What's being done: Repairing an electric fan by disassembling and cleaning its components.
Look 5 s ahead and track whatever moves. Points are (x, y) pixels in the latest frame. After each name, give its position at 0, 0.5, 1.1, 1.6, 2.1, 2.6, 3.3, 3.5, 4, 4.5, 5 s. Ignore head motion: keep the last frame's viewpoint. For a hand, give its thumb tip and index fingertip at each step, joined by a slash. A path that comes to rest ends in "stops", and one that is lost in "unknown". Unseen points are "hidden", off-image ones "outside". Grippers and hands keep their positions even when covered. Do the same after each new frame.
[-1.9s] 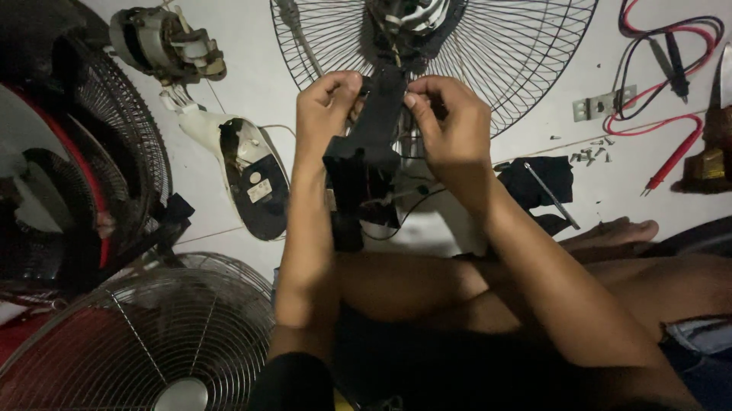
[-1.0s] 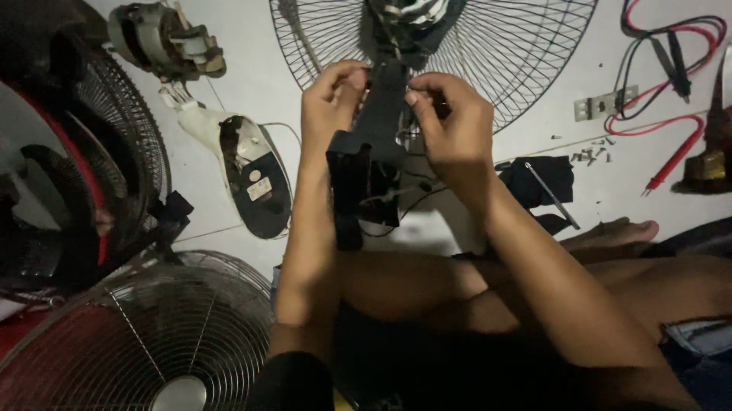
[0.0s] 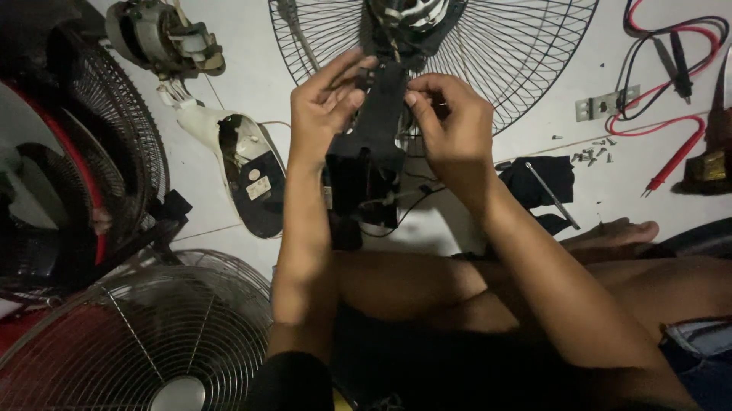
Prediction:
black electric fan with neck housing and wire grille: (373, 137) (367, 140) (370, 135) (373, 136) (357, 136) stops
left hand: (364, 100)/(355, 52) (350, 70)/(365, 77) (355, 89)/(348, 50) (365, 100)/(364, 74) (355, 86)/(351, 59) (352, 76)/(357, 58) (351, 72)/(355, 57) (353, 84)/(361, 60) (345, 77)/(353, 80) (349, 78)/(359, 73) (353, 76)/(359, 67)
right hand: (413, 99)/(413, 90) (410, 101)/(411, 88) (410, 101)/(410, 85) (411, 106)/(404, 102) (398, 118)/(399, 101) stops

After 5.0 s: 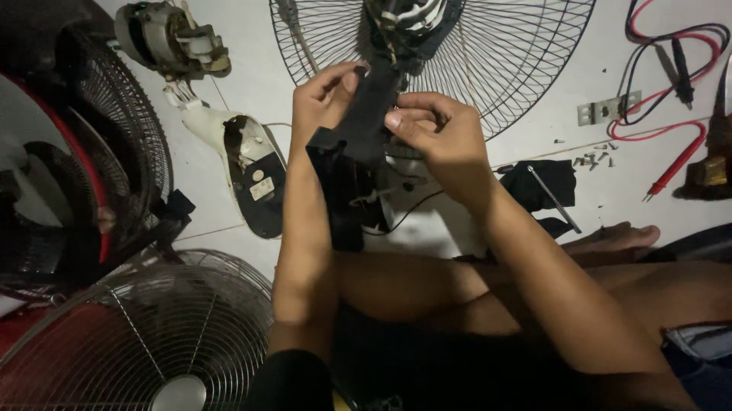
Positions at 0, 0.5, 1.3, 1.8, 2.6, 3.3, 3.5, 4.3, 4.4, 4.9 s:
black electric fan with neck housing and wire grille: (355, 137) (354, 138) (353, 138) (356, 138) (376, 138) stops
left hand: (355, 80)/(361, 71) (350, 80)/(360, 71) (349, 87)/(360, 79) (345, 69)/(356, 71) (369, 94)/(374, 60) (365, 97)/(374, 64) (373, 90)/(376, 61) (376, 88)/(386, 68) (373, 95)/(386, 66) (372, 92)/(377, 68)
right hand: (394, 123)/(398, 104) (393, 121)/(397, 103) (392, 121)/(397, 103) (396, 120)/(399, 103) (416, 109)/(410, 98) (408, 117)/(408, 121) (410, 111)/(415, 121) (404, 118)/(415, 123) stops

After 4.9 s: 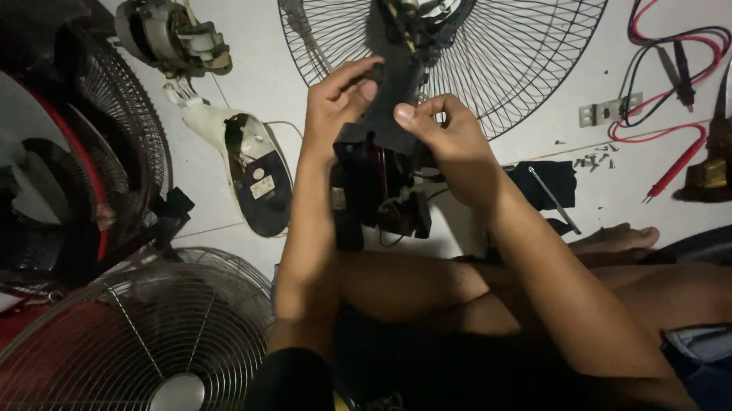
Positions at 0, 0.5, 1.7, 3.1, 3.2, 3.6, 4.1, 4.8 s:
black electric fan with neck housing and wire grille: (382, 139) (383, 141) (389, 142) (387, 144) (389, 143) (390, 142) (395, 141) (403, 142)
left hand: (375, 90)/(380, 66) (379, 91)/(376, 66) (372, 105)/(382, 71) (374, 75)/(387, 107) (376, 73)/(395, 98) (374, 84)/(390, 87) (381, 92)/(392, 85) (378, 92)/(392, 71)
right hand: (407, 116)/(417, 123) (406, 116)/(411, 128) (408, 118)/(423, 128) (405, 118)/(421, 127) (409, 116)/(422, 125) (409, 113)/(418, 124) (415, 115)/(424, 124) (427, 104)/(422, 119)

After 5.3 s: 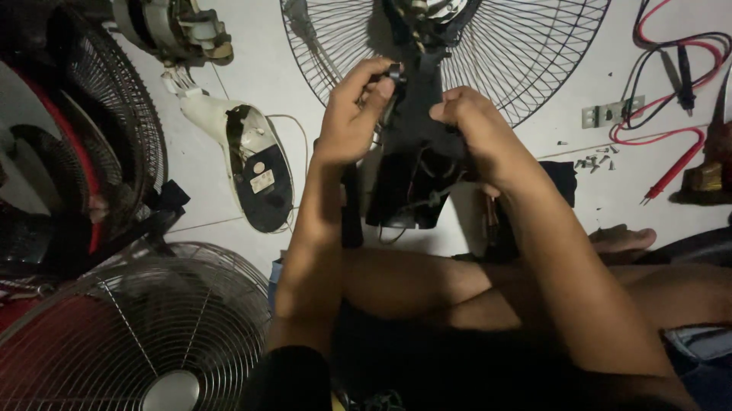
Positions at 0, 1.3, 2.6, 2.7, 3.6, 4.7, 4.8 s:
black electric fan with neck housing and wire grille: (414, 137) (450, 175) stops
black cleaning cloth: (557, 182) (557, 182) (496, 265) (499, 259) (492, 283) (497, 264) (488, 239)
left hand: (390, 87)/(396, 67) (327, 130)/(340, 127) (492, 261)/(505, 255) (494, 258)/(505, 247) (464, 288)/(512, 294) (474, 280)/(501, 288) (478, 267)/(490, 283)
right hand: (446, 107)/(434, 108) (524, 103)/(527, 108) (490, 306)/(483, 301) (495, 288)/(490, 288) (478, 298)/(459, 281) (472, 278)/(466, 262) (474, 267)/(469, 252)

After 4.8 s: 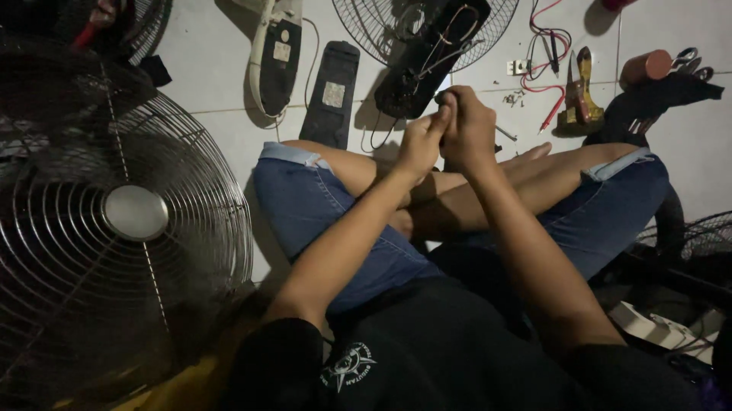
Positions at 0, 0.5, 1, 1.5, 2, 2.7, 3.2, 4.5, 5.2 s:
black electric fan with neck housing and wire grille: (432, 54) (432, 54) (432, 54) (432, 54) (432, 54) (432, 54) (442, 53) (449, 63) (389, 60)
black cleaning cloth: (446, 114) (466, 117) (484, 95) (455, 93) (494, 103) (519, 48) outside (485, 74) (441, 106)
left hand: (449, 107)/(450, 138) (465, 121)/(465, 114) (458, 112)/(465, 107) (440, 132)/(433, 99) (431, 123)/(447, 104) (398, 68)/(385, 53) (414, 64)/(408, 70) (433, 71)/(418, 60) (365, 61)/(387, 74)
right hand: (450, 98)/(444, 96) (478, 93)/(478, 106) (537, 66)/(532, 79) (455, 53)/(454, 47) (497, 68)/(489, 60) (538, 70)/(522, 15) outside (491, 63)/(479, 42) (446, 114)/(438, 112)

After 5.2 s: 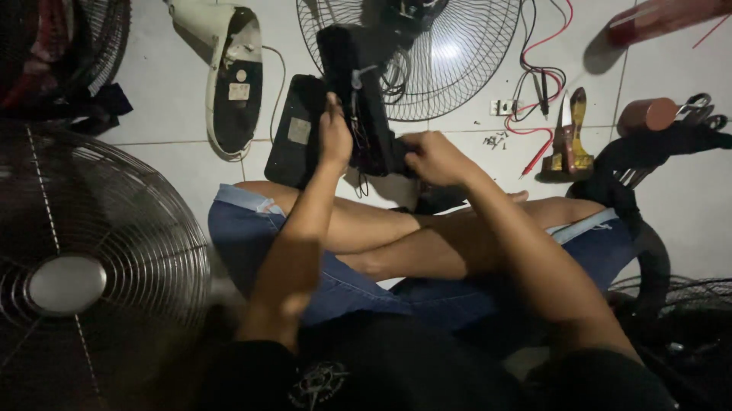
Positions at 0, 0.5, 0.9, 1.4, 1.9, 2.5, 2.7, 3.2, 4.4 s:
black electric fan with neck housing and wire grille: (360, 91) (345, 89) (345, 95) (341, 95) (339, 95) (338, 100) (344, 90) (340, 70) hidden
black cleaning cloth: (400, 156) (419, 148) (418, 154) (428, 159) (438, 152) (434, 141) (437, 127) (464, 92) (507, 96)
left hand: (328, 99)/(355, 109) (331, 99)/(351, 103) (327, 107)/(342, 108) (325, 112)/(339, 108) (322, 109)/(334, 111) (322, 112)/(335, 115) (324, 99)/(336, 94) (318, 61)/(332, 62) unknown
right hand: (408, 161)/(401, 157) (435, 157)/(433, 150) (435, 158)/(433, 152) (448, 157)/(444, 147) (460, 150)/(460, 141) (455, 142)/(451, 130) (457, 132)/(453, 114) (472, 103)/(467, 93) (533, 61)/(528, 69)

